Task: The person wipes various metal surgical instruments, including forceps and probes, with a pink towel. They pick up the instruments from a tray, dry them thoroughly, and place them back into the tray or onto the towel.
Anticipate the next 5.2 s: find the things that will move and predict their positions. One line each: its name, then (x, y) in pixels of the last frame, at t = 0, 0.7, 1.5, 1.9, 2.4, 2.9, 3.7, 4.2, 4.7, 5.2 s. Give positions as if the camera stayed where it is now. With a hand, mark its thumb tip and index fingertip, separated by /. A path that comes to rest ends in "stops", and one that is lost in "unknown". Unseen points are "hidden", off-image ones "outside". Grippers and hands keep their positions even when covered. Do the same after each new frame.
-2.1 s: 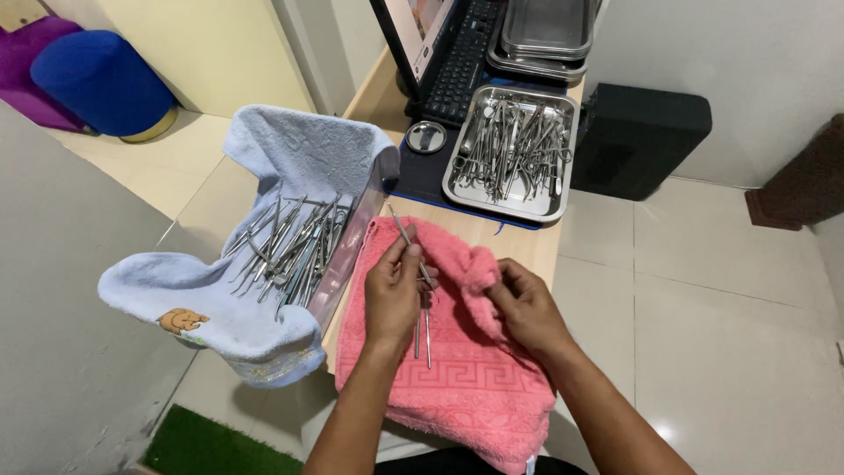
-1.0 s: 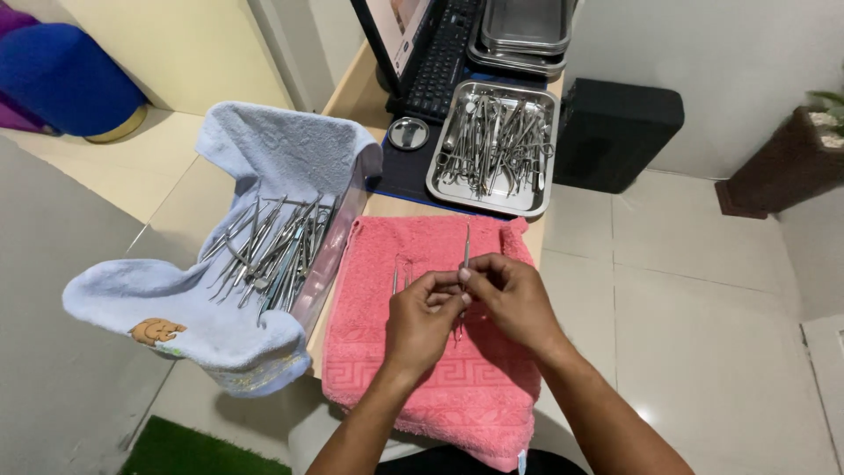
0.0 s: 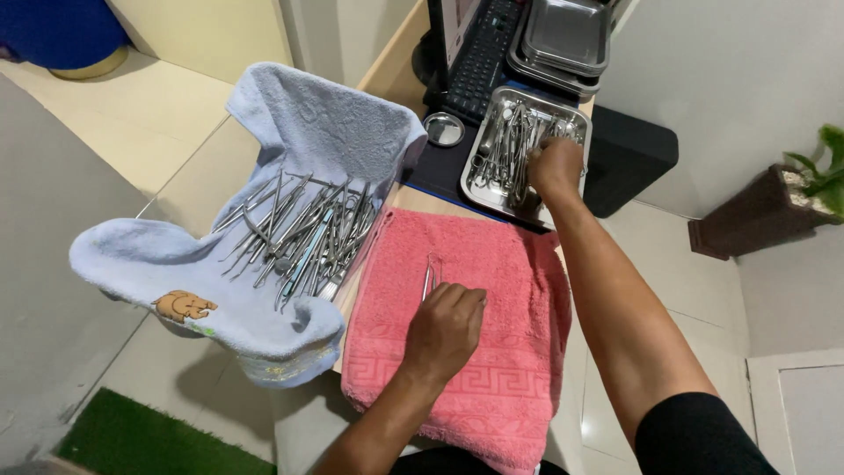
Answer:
thin metal dental probe: (443, 336) (443, 336) (462, 351) (465, 347) (501, 292) (489, 289) (480, 285) (467, 278) (460, 277) (480, 301)
left hand: (481, 306)/(480, 297) (419, 278)/(428, 268) (434, 282)/(439, 273) (435, 281)/(440, 274) (502, 314)/(503, 295) (495, 308)/(495, 289) (468, 301)/(485, 279) (447, 291)/(467, 275) (444, 291)/(466, 274) (493, 312)/(500, 292)
right hand: (532, 151)/(538, 149) (451, 326)/(464, 313) (476, 332)/(478, 324) (471, 327)/(476, 312) (509, 299)/(518, 289) (529, 276)/(563, 259) (541, 274)/(551, 289) (526, 280)/(510, 267) (549, 274)/(518, 268) (514, 283)/(502, 272)

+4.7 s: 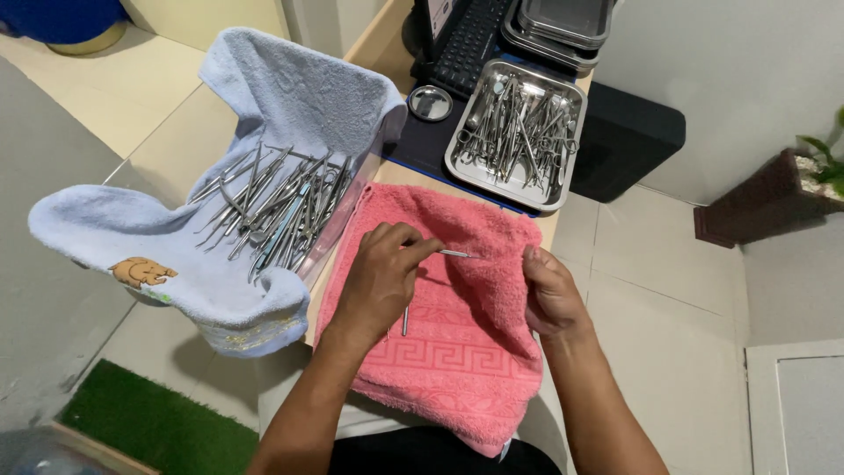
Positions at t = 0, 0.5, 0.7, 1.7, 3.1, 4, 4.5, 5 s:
pink towel: (435, 314) (430, 316) (431, 317) (434, 316) (427, 319) (427, 327) (423, 331) (425, 338)
thin metal dental probe: (439, 251) (460, 275) (468, 284) (423, 258) hidden (439, 257) (446, 266) (419, 238)
left hand: (417, 263)/(439, 246) (466, 284)/(474, 265) (464, 290)/(470, 273) (405, 275)/(415, 257) (473, 299)/(468, 285) (452, 275)/(451, 271) (455, 270)/(452, 270) (396, 216)/(401, 221)
right hand: (529, 247)/(499, 242) (492, 257)/(482, 246) (507, 248)/(490, 239) (534, 238)/(518, 223) (487, 262)/(471, 256) (479, 277)/(466, 262) (466, 300)/(471, 290) (482, 317)/(473, 296)

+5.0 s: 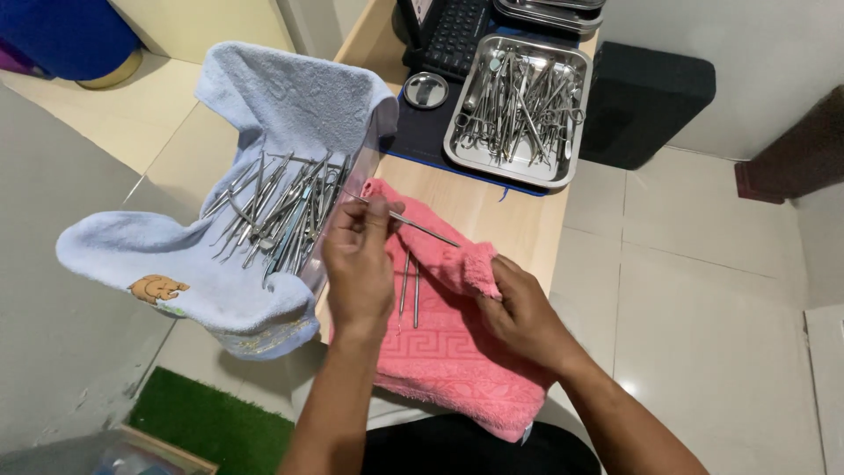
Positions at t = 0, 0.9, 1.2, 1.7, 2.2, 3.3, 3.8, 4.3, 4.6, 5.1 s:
pink towel: (438, 319) (440, 323) (439, 324) (439, 322) (434, 327) (446, 297) stops
thin metal dental probe: (409, 223) (447, 235) (466, 239) (466, 235) (419, 229) (453, 282) (464, 253) (489, 113) hidden hidden
left hand: (383, 203)/(390, 207) (454, 239)/(455, 234) (467, 241)/(465, 227) (469, 243)/(468, 228) (409, 210)/(408, 205) (455, 275)/(449, 249) (466, 283)/(461, 246) (460, 278)/(442, 241) (455, 270)/(443, 240) (490, 337)/(452, 336)
right hand: (484, 294)/(473, 275) (480, 275)/(472, 258) (483, 272)/(472, 250) (483, 272)/(473, 248) (493, 298)/(495, 285) (556, 220)/(576, 190) (471, 255)/(467, 257) (482, 85)/(492, 98) (485, 81)/(497, 86) (411, 244)/(422, 248)

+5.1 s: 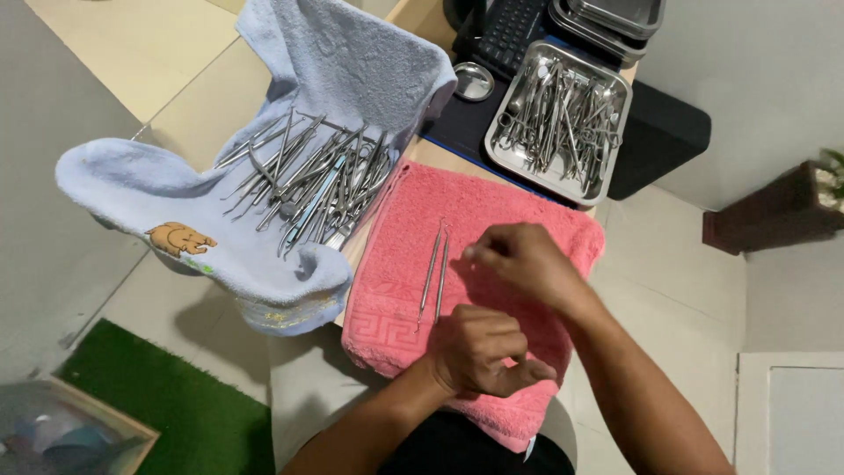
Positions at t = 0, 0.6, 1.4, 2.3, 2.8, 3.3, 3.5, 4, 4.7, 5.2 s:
pink towel: (468, 297) (468, 297) (468, 297) (466, 328) (468, 331) (467, 331) (468, 332) (465, 333) (465, 331) (464, 323)
hooked metal dental probe: (442, 276) (460, 284) (520, 278) (514, 291) (511, 298) (502, 307) (502, 314) (500, 319) (507, 310) (513, 304)
left hand: (553, 367)/(505, 357) (500, 353)/(499, 366) (530, 299)/(527, 280) (537, 304)/(540, 287) (514, 319)/(517, 304) (507, 329)/(510, 319) (510, 336)/(511, 326) (505, 340)/(508, 326) (531, 313)/(532, 297) (516, 328)/(520, 309)
right hand: (470, 252)/(475, 258) (461, 294)/(475, 309) (553, 279)/(549, 270) (565, 280)/(552, 258) (562, 276)/(553, 253) (557, 284)/(554, 256) (542, 297)/(554, 263) (532, 302)/(555, 276) (553, 288)/(536, 272) (557, 273)/(545, 252)

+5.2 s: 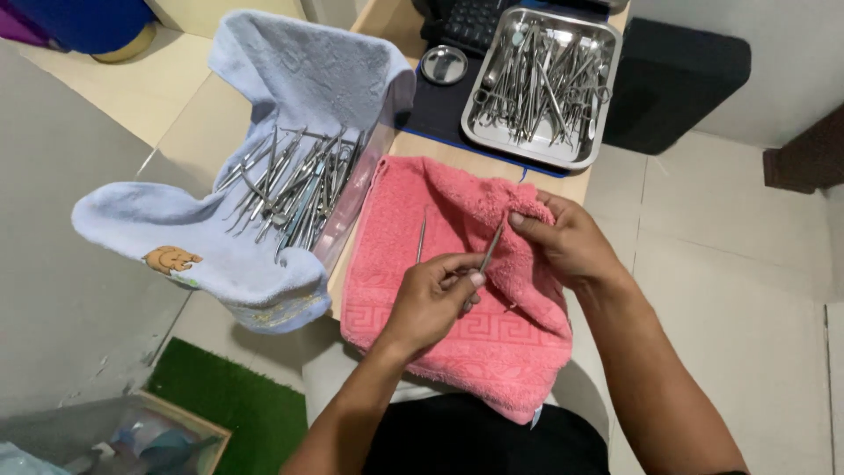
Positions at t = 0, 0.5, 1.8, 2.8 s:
hooked metal dental probe: (487, 256) (481, 269) hidden (490, 212)
left hand: (481, 278)/(488, 259) (475, 289)/(479, 271) (481, 233)/(480, 226) (491, 223)/(487, 215)
right hand: (514, 216)/(502, 198) (516, 229)/(503, 205) (503, 241)/(491, 219) (497, 248)/(489, 231)

